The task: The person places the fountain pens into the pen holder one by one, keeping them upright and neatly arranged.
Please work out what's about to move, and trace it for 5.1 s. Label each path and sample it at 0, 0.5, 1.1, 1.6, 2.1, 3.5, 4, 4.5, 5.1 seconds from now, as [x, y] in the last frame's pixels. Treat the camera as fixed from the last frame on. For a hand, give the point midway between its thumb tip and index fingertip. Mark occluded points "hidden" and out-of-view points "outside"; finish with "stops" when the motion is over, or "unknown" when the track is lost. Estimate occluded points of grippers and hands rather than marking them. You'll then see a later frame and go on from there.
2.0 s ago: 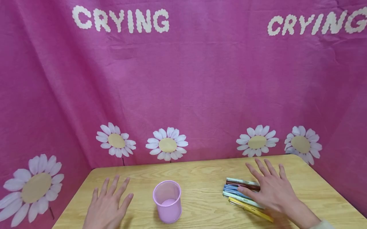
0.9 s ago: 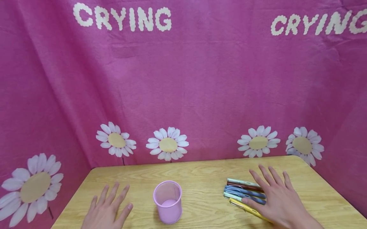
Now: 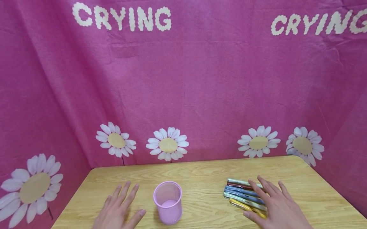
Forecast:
yellow fountain pen: [247, 208] [247, 208] [247, 208] [246, 212] [245, 216] [242, 220] stops
left hand: [147, 193] [157, 192] [162, 188] [165, 190] stops
right hand: [245, 193] [245, 202] [246, 209] [243, 209] [242, 212] [236, 212] stops

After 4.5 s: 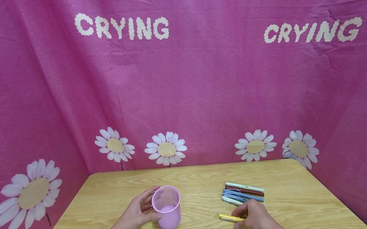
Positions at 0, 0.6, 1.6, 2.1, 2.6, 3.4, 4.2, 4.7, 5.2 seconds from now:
yellow fountain pen: [237, 219] [237, 220] [236, 215] [235, 211] [230, 208] [223, 203] [209, 195] [200, 190] [191, 186]
right hand: [232, 216] [232, 215] [232, 212] [231, 206] [227, 203] [219, 197] [206, 188] [198, 184] [190, 181]

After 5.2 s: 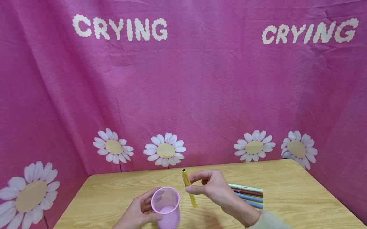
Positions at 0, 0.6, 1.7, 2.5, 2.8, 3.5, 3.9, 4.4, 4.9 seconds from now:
yellow fountain pen: [190, 188] [179, 183] [166, 187] [165, 194] [166, 195] [163, 201] [161, 205] stops
right hand: [189, 182] [179, 175] [167, 180] [166, 187] [165, 189] [163, 195] [171, 191] [203, 199] [229, 202]

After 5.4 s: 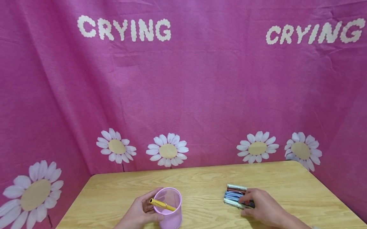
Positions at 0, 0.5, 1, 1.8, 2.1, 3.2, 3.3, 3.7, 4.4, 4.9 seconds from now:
mint green fountain pen: [239, 205] [240, 207] [239, 210] [238, 212] [237, 213] [234, 204] [234, 203] [234, 201] [229, 199] [220, 197]
right hand: [239, 205] [239, 205] [237, 208] [235, 211] [235, 211] [232, 202] [232, 201] [230, 198] [224, 195] [216, 192]

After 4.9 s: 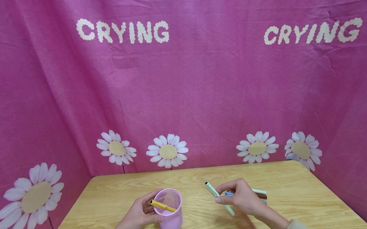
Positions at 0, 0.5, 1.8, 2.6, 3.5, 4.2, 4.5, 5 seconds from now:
mint green fountain pen: [220, 198] [213, 197] [192, 190] [174, 186] [168, 196] [166, 200] [163, 207] [163, 208]
right hand: [216, 192] [210, 192] [191, 185] [174, 180] [168, 193] [168, 200] [167, 202] [182, 195]

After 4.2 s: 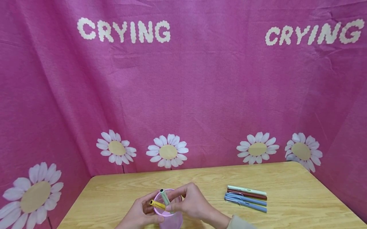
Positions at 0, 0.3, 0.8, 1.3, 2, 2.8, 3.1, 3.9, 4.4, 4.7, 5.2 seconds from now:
mint green fountain pen: [166, 200] [163, 208] stops
blue fountain pen: [246, 204] [246, 204] [246, 204] [246, 204] [246, 204] [241, 203] [240, 206] [241, 209] [240, 212] stops
right hand: [168, 201] [168, 202] [183, 196] [215, 197] [239, 203] [240, 203] [240, 204] [237, 207] [235, 208] stops

